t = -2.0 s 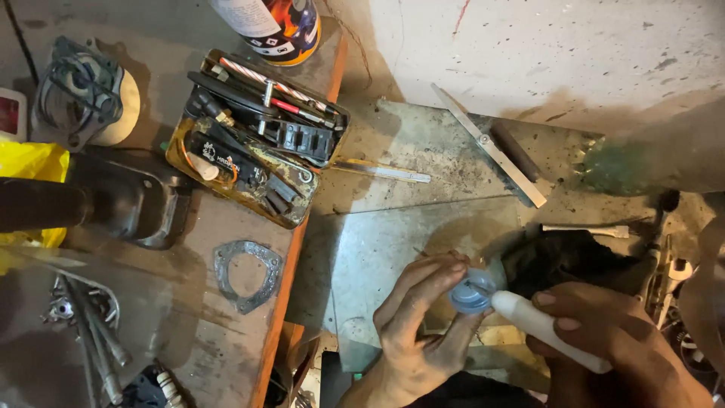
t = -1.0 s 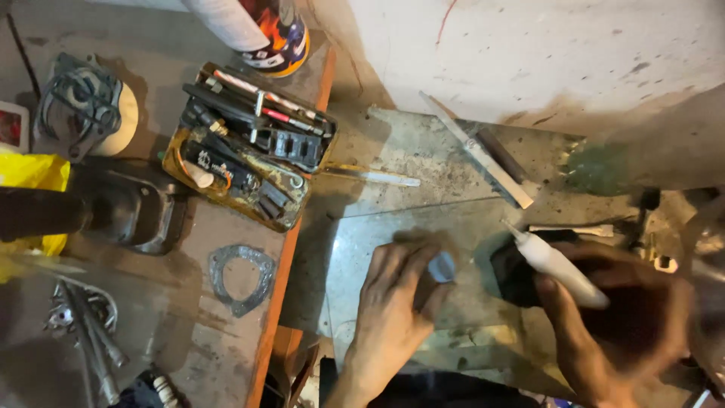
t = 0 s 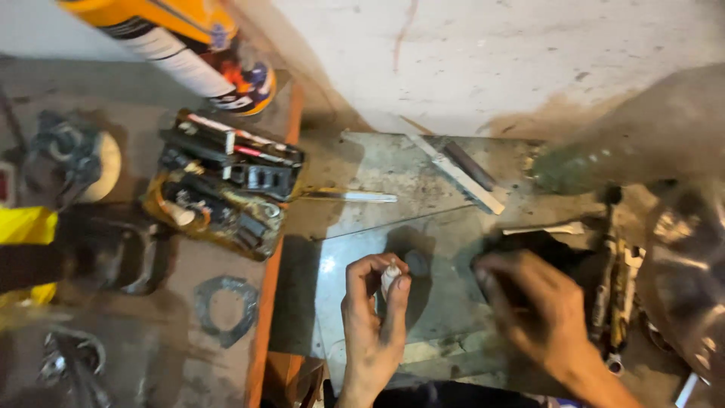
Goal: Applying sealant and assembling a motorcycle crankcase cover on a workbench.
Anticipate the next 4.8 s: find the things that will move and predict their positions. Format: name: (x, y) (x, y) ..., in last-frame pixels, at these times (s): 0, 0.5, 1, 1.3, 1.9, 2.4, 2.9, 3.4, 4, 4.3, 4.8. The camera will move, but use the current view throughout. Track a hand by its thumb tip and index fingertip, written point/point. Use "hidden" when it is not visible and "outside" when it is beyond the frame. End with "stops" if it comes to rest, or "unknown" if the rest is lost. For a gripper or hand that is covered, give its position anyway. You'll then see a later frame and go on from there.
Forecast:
small white glue bottle: (390, 282) (483, 301) (509, 311) (452, 300) (452, 311) (465, 304) (487, 314) (481, 314) (481, 304) (477, 307) (478, 309)
yellow utility knife: (620, 301) (620, 301) (657, 357) (552, 349) (532, 328) (570, 327) (543, 312) (538, 310) (536, 296) (538, 297) (544, 295)
left hand: (405, 279)/(393, 267) (499, 293)/(492, 281) (529, 302)/(518, 295) (469, 291)/(470, 290) (483, 307)/(469, 302) (484, 300)/(482, 291) (508, 317)/(500, 288) (499, 316)/(488, 292) (501, 297)/(491, 283) (502, 296)/(491, 284) (516, 298)/(495, 296)
right hand: (487, 289)/(482, 274) (617, 397)/(629, 388) (616, 382)/(641, 354) (569, 401)/(558, 369) (542, 356)/(538, 350) (556, 337)/(557, 304) (538, 318)/(552, 281) (523, 313)/(558, 297) (521, 299)/(555, 297) (525, 301)/(554, 296) (540, 304)/(563, 292)

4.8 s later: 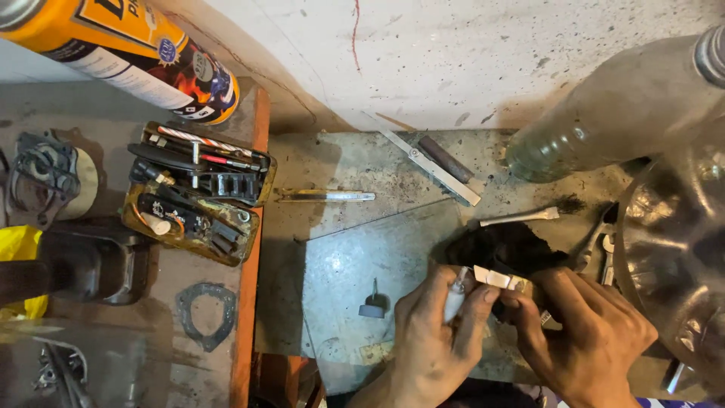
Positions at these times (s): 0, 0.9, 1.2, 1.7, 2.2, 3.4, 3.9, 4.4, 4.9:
small white glue bottle: (454, 301) (455, 317) (453, 305) (453, 305) (453, 302) (469, 298) (452, 311) (434, 326) (430, 327)
yellow utility knife: (515, 284) (513, 300) (508, 292) (496, 290) (519, 310) (520, 289) (514, 273) (566, 233) (559, 245)
left hand: (490, 288)/(472, 287) (491, 302)/(474, 302) (491, 286)/(475, 298) (491, 283)/(480, 289) (466, 311)/(467, 290) (485, 299)/(469, 295) (493, 327)/(469, 287) (477, 298)/(468, 287) (475, 315)/(463, 269)
right hand: (518, 293)/(541, 281) (502, 306)/(530, 291) (500, 294)/(515, 285) (496, 291)/(494, 298) (497, 313)/(524, 288) (510, 297)/(532, 291) (508, 292)/(525, 270) (551, 257)/(574, 229) (505, 294)/(504, 282)

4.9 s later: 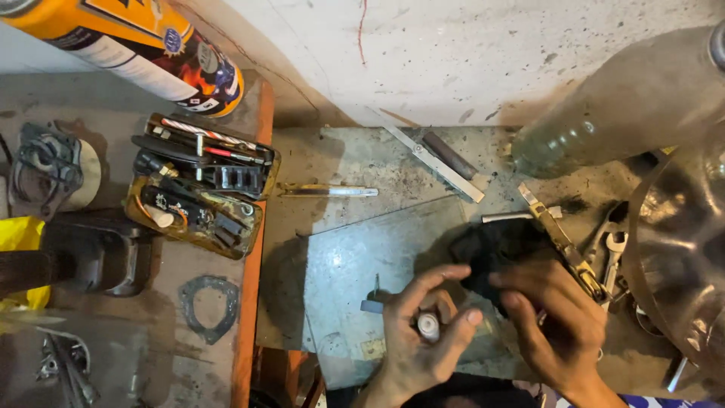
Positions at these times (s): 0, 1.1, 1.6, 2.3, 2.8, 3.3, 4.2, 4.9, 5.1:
small white glue bottle: (428, 325) (521, 281) (523, 288) (521, 287) (510, 284) (506, 284) (515, 341) stops
bluish plastic bottle cap with a nail through it: (373, 306) (363, 303) (366, 306) (366, 306) (379, 306) (397, 291) (431, 306) stops
left hand: (474, 313)/(461, 267) (370, 298)/(345, 273) (340, 286)/(332, 282) (317, 297)/(327, 308) (363, 313)/(380, 290) (386, 295)/(371, 257) (417, 294)/(388, 273) stops
right hand: (504, 292)/(502, 279) (502, 293)/(497, 274) (505, 293)/(502, 273) (504, 292)/(499, 274) (494, 294)/(489, 276) (494, 302)/(491, 277) (519, 352)/(525, 307) (517, 349)/(518, 304) (518, 348)/(518, 305)

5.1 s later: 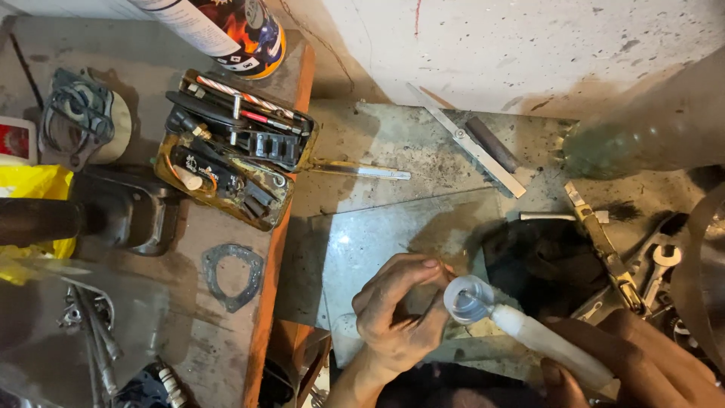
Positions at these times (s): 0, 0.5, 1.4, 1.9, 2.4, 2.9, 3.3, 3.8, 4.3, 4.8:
small white glue bottle: (547, 345) (549, 350) (555, 333) (586, 312) (579, 298) (545, 252) (542, 255) (542, 254) (563, 247) (562, 244)
bluish plastic bottle cap with a nail through it: (468, 299) (467, 301) (473, 289) (444, 285) (454, 296) (461, 296) (463, 295) (460, 301) (467, 336) (435, 259)
left hand: (455, 287)/(431, 262) (457, 291)/(432, 260) (454, 288)/(427, 255) (435, 278)/(411, 256) (446, 282)/(436, 275) (448, 287)/(441, 276) (448, 284)/(442, 275) (448, 286)/(442, 277) (461, 315)/(455, 308) (438, 288)/(429, 272)
right hand: (554, 355)/(560, 310) (556, 356)/(560, 310) (561, 337)/(573, 305) (585, 325)/(603, 293) (573, 312)/(596, 281) (537, 271)/(554, 247) (536, 272)/(554, 249) (540, 269)/(557, 245) (558, 265)/(577, 237) (554, 263)/(574, 247)

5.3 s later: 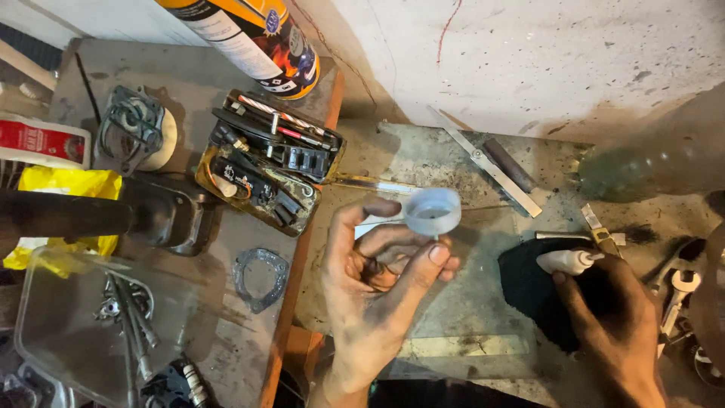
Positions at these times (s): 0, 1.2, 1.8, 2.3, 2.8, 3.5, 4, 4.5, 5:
small white glue bottle: (565, 262) (574, 259) (512, 241) (476, 245) (471, 231) (472, 234) (472, 237) (483, 238) (482, 255)
bluish plastic bottle cap with a nail through it: (433, 212) (478, 286) (444, 261) (420, 264) (413, 293) stops
white pointed glue bottle cap: (225, 187) (225, 187) (225, 187) (225, 187) (225, 187) (225, 196) (224, 204) (314, 228) (444, 256)
left hand: (436, 251)/(399, 209) (466, 280)/(428, 235) (433, 272)/(409, 236) (407, 276)/(389, 237) (397, 283)/(385, 244) (239, 194)/(226, 194) (234, 224)/(205, 218) (309, 239)/(271, 239) (444, 274)/(441, 245)
right hand: (560, 280)/(578, 263) (573, 282)/(592, 255) (511, 259)/(518, 228) (479, 264)/(474, 233) (465, 258)/(463, 227) (468, 253)/(472, 227) (472, 259)/(468, 235) (491, 273)/(476, 241) (488, 281)/(488, 244)

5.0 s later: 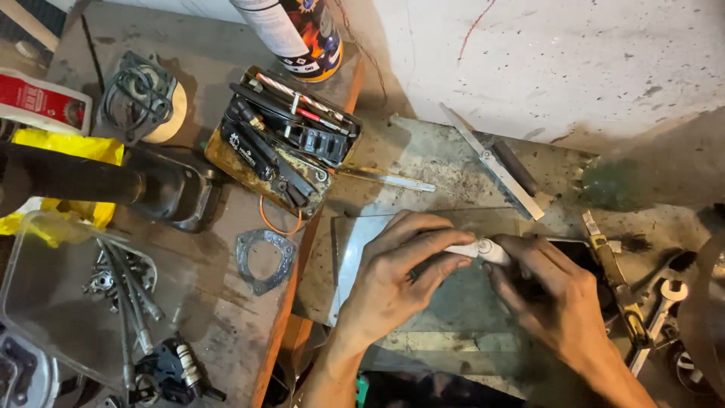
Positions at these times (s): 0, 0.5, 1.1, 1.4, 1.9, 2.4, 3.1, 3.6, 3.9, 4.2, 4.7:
small white glue bottle: (492, 252) (492, 260) (488, 282) (462, 262) (207, 87) (215, 70) (224, 50) stops
bluish plastic bottle cap with a nail through it: (427, 285) (427, 285) (427, 285) (427, 285) (427, 285) (427, 285) (427, 285) (440, 284) (459, 280) (504, 283) (503, 298)
white pointed glue bottle cap: (462, 249) (467, 254) (470, 279) (430, 268) (157, 65) (173, 46) (193, 22) stops
left hand: (465, 266)/(465, 236) (473, 270)/(468, 245) (472, 297)/(477, 270) (452, 288)/(443, 253) (193, 77)/(138, 53) (210, 31)/outside (296, 167)/(278, 161) (404, 276)/(403, 233) (442, 282)/(431, 234) (478, 275)/(458, 238) (511, 309)/(470, 249)
right hand: (499, 278)/(502, 240) (496, 277)/(498, 245) (498, 299)/(490, 267) (496, 285)/(494, 253) (481, 282)/(474, 266) (476, 279)/(468, 266) (482, 277)/(475, 263) (436, 306)/(443, 260) (459, 303)/(478, 257) (489, 306)/(531, 259) (497, 330)/(503, 307)

